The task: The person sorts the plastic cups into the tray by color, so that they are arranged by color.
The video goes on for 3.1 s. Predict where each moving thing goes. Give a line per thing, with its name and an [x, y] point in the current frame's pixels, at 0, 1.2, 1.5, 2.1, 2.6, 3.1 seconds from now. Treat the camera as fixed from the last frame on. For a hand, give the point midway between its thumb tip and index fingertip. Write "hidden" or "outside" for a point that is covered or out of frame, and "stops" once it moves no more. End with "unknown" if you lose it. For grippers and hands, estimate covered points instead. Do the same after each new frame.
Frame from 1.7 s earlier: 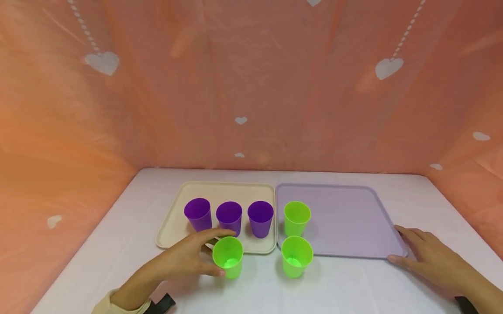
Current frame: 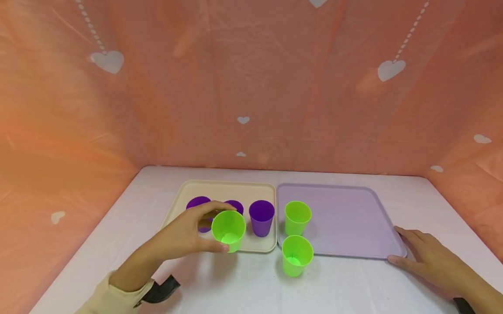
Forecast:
green plastic cup: [229, 231] [249, 206] [262, 204] [289, 199] [311, 200] [325, 201]
left hand: [229, 230] [249, 203] [262, 200] [290, 195] [312, 195] [325, 195]

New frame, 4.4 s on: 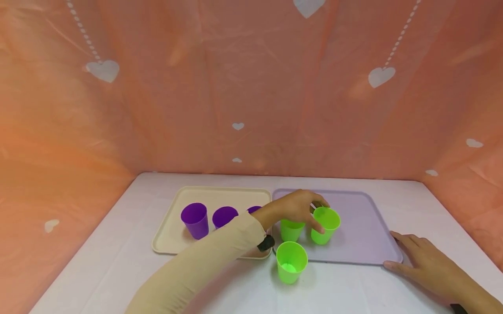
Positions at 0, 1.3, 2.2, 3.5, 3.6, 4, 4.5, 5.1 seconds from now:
green plastic cup: [291, 262] [291, 262] [291, 260] [290, 259] [289, 258] [288, 256] [286, 249] [287, 244]
left hand: [324, 222] [292, 240] [290, 260] [290, 255] [289, 255] [287, 250] [285, 250] [285, 245]

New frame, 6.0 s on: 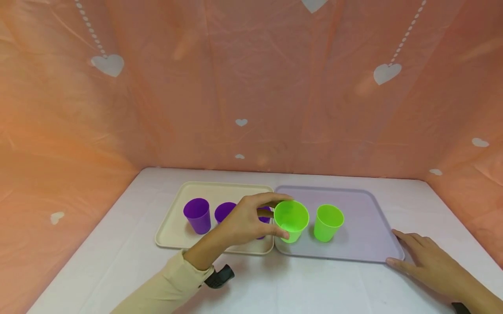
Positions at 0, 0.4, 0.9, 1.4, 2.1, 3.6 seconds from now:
green plastic cup: [292, 220] [294, 216] [306, 206] [318, 199] [333, 195] [363, 209]
left hand: [288, 219] [292, 214] [305, 202] [317, 193] [333, 191] [364, 206]

